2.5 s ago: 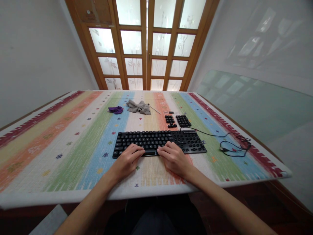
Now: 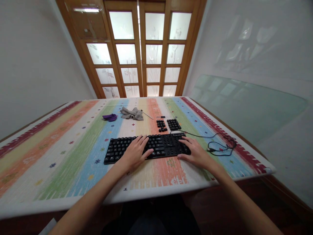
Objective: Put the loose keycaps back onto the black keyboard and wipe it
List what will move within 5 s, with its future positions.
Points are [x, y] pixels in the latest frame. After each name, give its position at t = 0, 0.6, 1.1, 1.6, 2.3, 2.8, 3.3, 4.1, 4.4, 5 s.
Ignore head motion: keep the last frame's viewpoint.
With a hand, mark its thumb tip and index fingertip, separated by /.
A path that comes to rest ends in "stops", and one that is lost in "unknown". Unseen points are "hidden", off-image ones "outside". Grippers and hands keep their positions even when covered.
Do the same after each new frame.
black keyboard: [149, 147] [149, 147] [142, 149] stops
black keycap: [166, 130] [166, 130] [166, 130] [166, 130] [168, 151] [168, 154] [168, 155] [168, 156] [168, 156] hidden
black keycap: [160, 131] [160, 131] [160, 131] [160, 130] [161, 131] [160, 150] [160, 154] hidden hidden hidden
pair of black keycaps: [163, 129] [163, 129] [163, 129] [163, 129] [163, 129] [163, 129] [163, 129] [163, 129] [162, 129] [160, 141]
left hand: [152, 150]/[149, 139] [150, 148]/[147, 138] [144, 144]/[143, 138] [159, 132]/[161, 131] [161, 133]/[163, 133] [160, 150]/[162, 149] [161, 157]/[163, 158] [158, 159]/[158, 163] [162, 159]/[159, 162] [163, 148]/[161, 144]
right hand: [179, 154]/[178, 142] [179, 154]/[180, 142] [173, 141]/[173, 137] [167, 131]/[165, 130] [168, 153]/[168, 152] [168, 156]/[168, 156] [168, 156]/[170, 162] [163, 130]/[163, 130] [161, 129]/[162, 128] [158, 142]/[159, 142]

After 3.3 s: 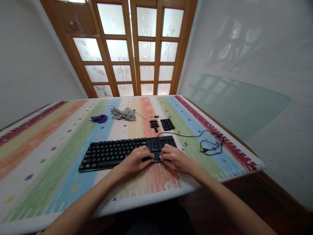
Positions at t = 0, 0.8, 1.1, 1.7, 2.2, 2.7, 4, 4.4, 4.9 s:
pair of black keycaps: [156, 130] [157, 130] [156, 129] [153, 144] [157, 148] [153, 152] [155, 157] [158, 159] [157, 157]
left hand: [153, 160]/[155, 162] [151, 162]/[151, 167] [155, 162]/[152, 166] [156, 151]/[153, 147] [155, 155]/[159, 149] [148, 157]/[151, 155] [153, 161]/[155, 160] [156, 160]/[159, 159] [156, 161]/[161, 161]
right hand: [161, 159]/[163, 164] [156, 130]/[157, 130] [154, 129]/[155, 129] [151, 145]/[151, 144] [156, 148]/[158, 146] [155, 155]/[154, 153] [156, 156]/[160, 162] [162, 160]/[158, 158] [161, 160]/[157, 161]

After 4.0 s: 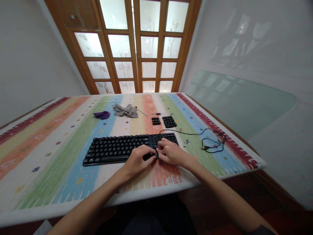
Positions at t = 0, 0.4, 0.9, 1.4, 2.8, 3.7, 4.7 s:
left hand: [155, 157]/[157, 156] [158, 156]/[161, 155] [158, 157]/[163, 157] [159, 161]/[162, 160] [156, 158]/[163, 152] [153, 125]/[157, 124] [154, 128]/[159, 125]
right hand: [158, 152]/[162, 158] [164, 156]/[159, 154] [163, 156]/[158, 157] [162, 157]/[160, 159] [163, 131]/[160, 133] [159, 126]/[157, 124] [159, 125]/[155, 126]

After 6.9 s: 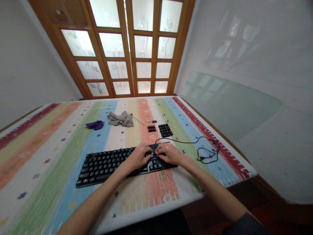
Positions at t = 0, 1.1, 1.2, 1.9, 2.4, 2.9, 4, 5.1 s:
left hand: [152, 155]/[153, 155] [152, 156]/[151, 156] [151, 156]/[151, 157] [150, 157]/[152, 156] [148, 156]/[150, 157] [149, 157]/[150, 158] [149, 157]/[150, 157] [149, 141]/[151, 140]
right hand: [158, 155]/[156, 158] [155, 156]/[152, 157] [155, 156]/[152, 157] [155, 155]/[154, 158] [155, 155]/[154, 157] [155, 155]/[153, 157] [153, 158]/[154, 158] [157, 131]/[155, 131]

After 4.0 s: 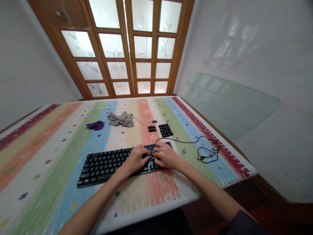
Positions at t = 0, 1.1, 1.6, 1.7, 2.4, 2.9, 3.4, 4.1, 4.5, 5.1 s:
black keycap: [155, 130] [155, 130] [154, 130] [154, 130] [156, 131] [156, 136] [156, 146] [156, 147] stops
black keycaps: [151, 131] [151, 131] [151, 130] [151, 130] [150, 133] [149, 137] [149, 138] [149, 147] stops
left hand: [149, 157]/[150, 157] [149, 141]/[151, 140] [150, 133]/[154, 131] [151, 133]/[154, 131] [150, 134]/[153, 134] [148, 139]/[150, 139] [149, 139]/[151, 140] [150, 149]/[152, 149] [150, 151]/[153, 151] [152, 152]/[151, 150]
right hand: [154, 158]/[154, 158] [158, 131]/[155, 131] [154, 132]/[151, 131] [153, 132]/[151, 132] [157, 134]/[152, 131] [157, 138]/[155, 139] [156, 149]/[154, 149] [157, 150]/[153, 152] [157, 150]/[154, 152] [154, 150]/[152, 150]

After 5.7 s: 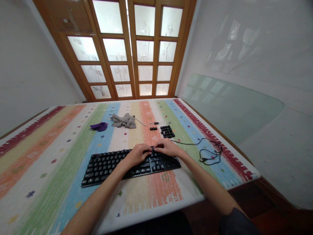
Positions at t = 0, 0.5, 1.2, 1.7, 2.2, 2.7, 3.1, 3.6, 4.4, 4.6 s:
black keycap: [156, 129] [156, 129] [156, 129] [156, 128] [156, 130] [157, 145] stops
black keycaps: [153, 129] [153, 129] [153, 129] [152, 128] [150, 128] [153, 146] [153, 146] [154, 146] [152, 146] [151, 146]
left hand: [151, 153]/[153, 154] [149, 154]/[152, 157] [148, 143]/[151, 142] [152, 131]/[156, 128] [151, 131]/[153, 132] [154, 149]/[155, 150] [153, 148]/[154, 151] [151, 148]/[153, 153] [152, 149]/[153, 151] [150, 148]/[153, 149]
right hand: [155, 150]/[153, 151] [154, 149]/[154, 151] [155, 140]/[154, 139] [157, 130]/[154, 128] [157, 132]/[154, 132] [158, 147]/[157, 148] stops

